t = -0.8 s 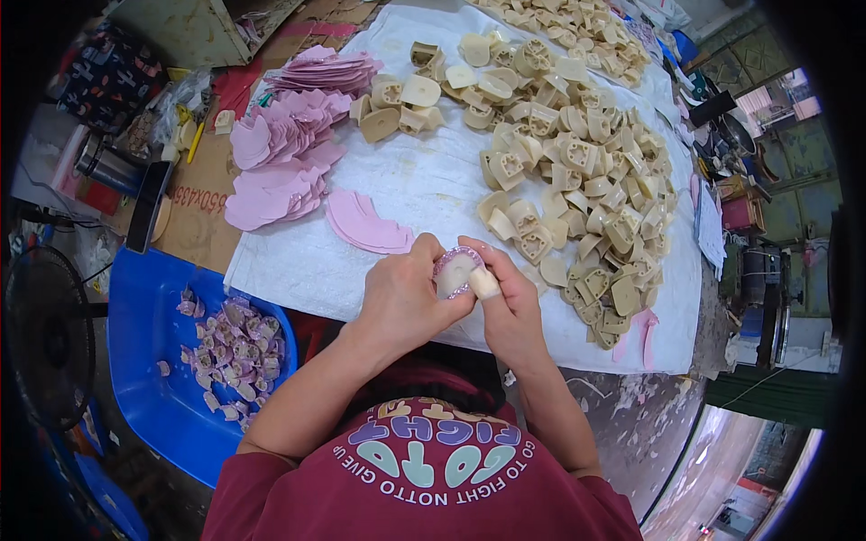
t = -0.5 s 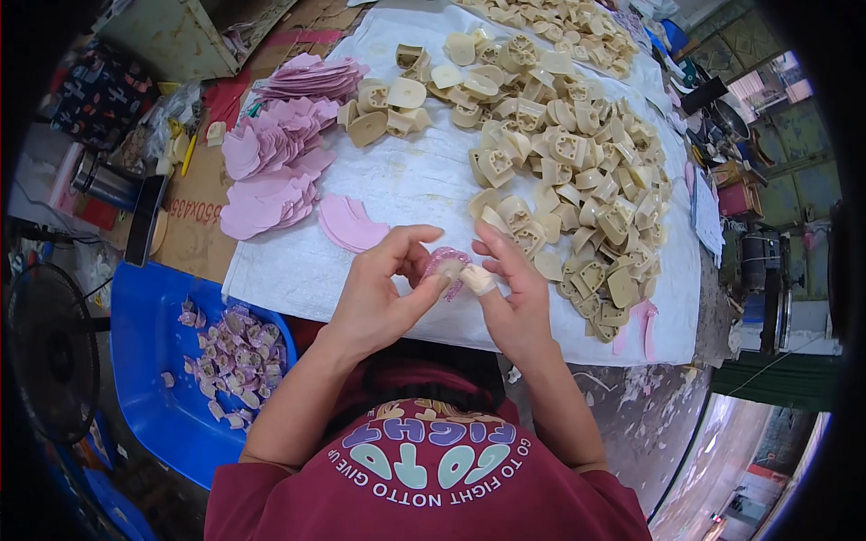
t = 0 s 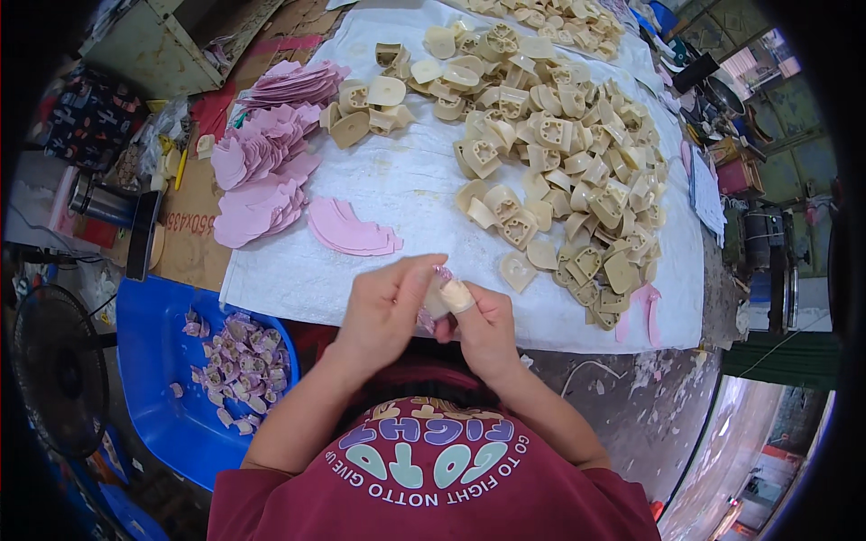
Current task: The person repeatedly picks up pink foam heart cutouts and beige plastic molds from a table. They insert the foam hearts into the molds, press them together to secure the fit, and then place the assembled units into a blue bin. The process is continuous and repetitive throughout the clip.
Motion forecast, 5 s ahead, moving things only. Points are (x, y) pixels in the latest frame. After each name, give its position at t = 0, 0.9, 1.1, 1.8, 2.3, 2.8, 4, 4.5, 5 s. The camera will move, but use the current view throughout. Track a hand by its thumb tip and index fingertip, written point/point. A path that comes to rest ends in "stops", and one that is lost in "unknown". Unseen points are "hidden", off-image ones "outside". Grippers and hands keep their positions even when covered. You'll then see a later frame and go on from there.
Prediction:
curved pink foam cutout: hidden (342, 226) (349, 244) (406, 292) (415, 244) (410, 277) (417, 294) (431, 287) (420, 311)
beige plastic mold: (517, 272) (517, 272) (517, 272) (512, 267) (459, 284) (437, 316) (446, 334) (444, 312) (431, 316)
small stack of pink foam cutouts: (350, 230) (336, 234) (339, 250) (362, 240) stops
left hand: (422, 274)/(439, 266) (225, 328)/(205, 314) (316, 299)/(305, 278) (396, 277)/(415, 271) (398, 241)/(416, 226) (387, 262)/(406, 250) (389, 276)/(435, 265) (405, 292)/(429, 273) (405, 307)/(422, 310)
right hand: (449, 286)/(431, 308) (361, 245)/(363, 236) (377, 254)/(375, 252) (501, 301)/(511, 282) (474, 304)/(479, 288) (434, 339)/(445, 302) (455, 339)/(467, 321) (457, 326)/(471, 309) (446, 335)/(447, 312)

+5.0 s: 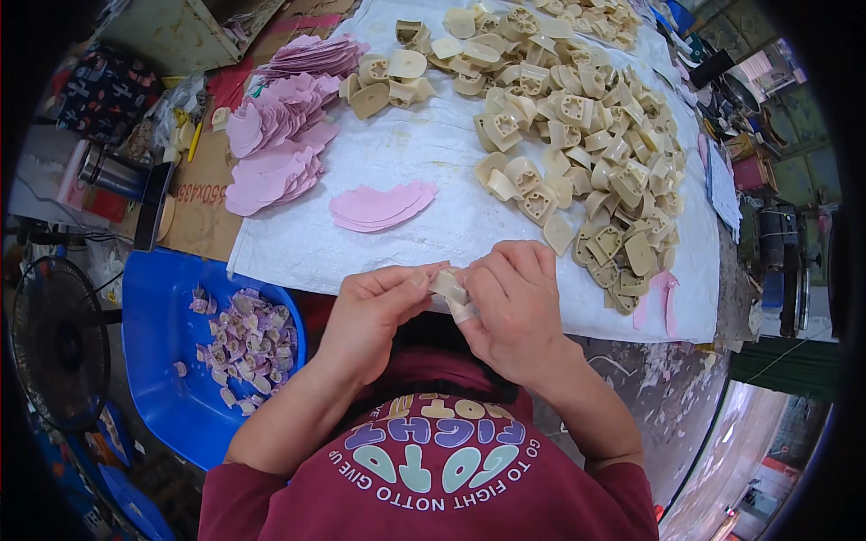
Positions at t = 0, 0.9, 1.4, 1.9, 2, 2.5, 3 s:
curved pink foam cutout: (437, 280) (428, 290) (450, 287) (476, 283) (485, 284) (432, 291) (448, 279)
beige plastic mold: (448, 287) (450, 289) (452, 280) (443, 303) (460, 314) (457, 289) (450, 283)
left hand: (421, 275)/(439, 280) (425, 273)/(446, 265) (437, 261)/(444, 263) (428, 319)/(428, 304) (437, 332)/(445, 324) (439, 306)/(449, 298) (454, 288)/(455, 273)
right hand: (463, 307)/(466, 281) (452, 297)/(461, 271) (450, 295)/(456, 274) (496, 302)/(505, 232) (509, 302)/(486, 263) (480, 311)/(471, 279) (456, 294)/(471, 270)

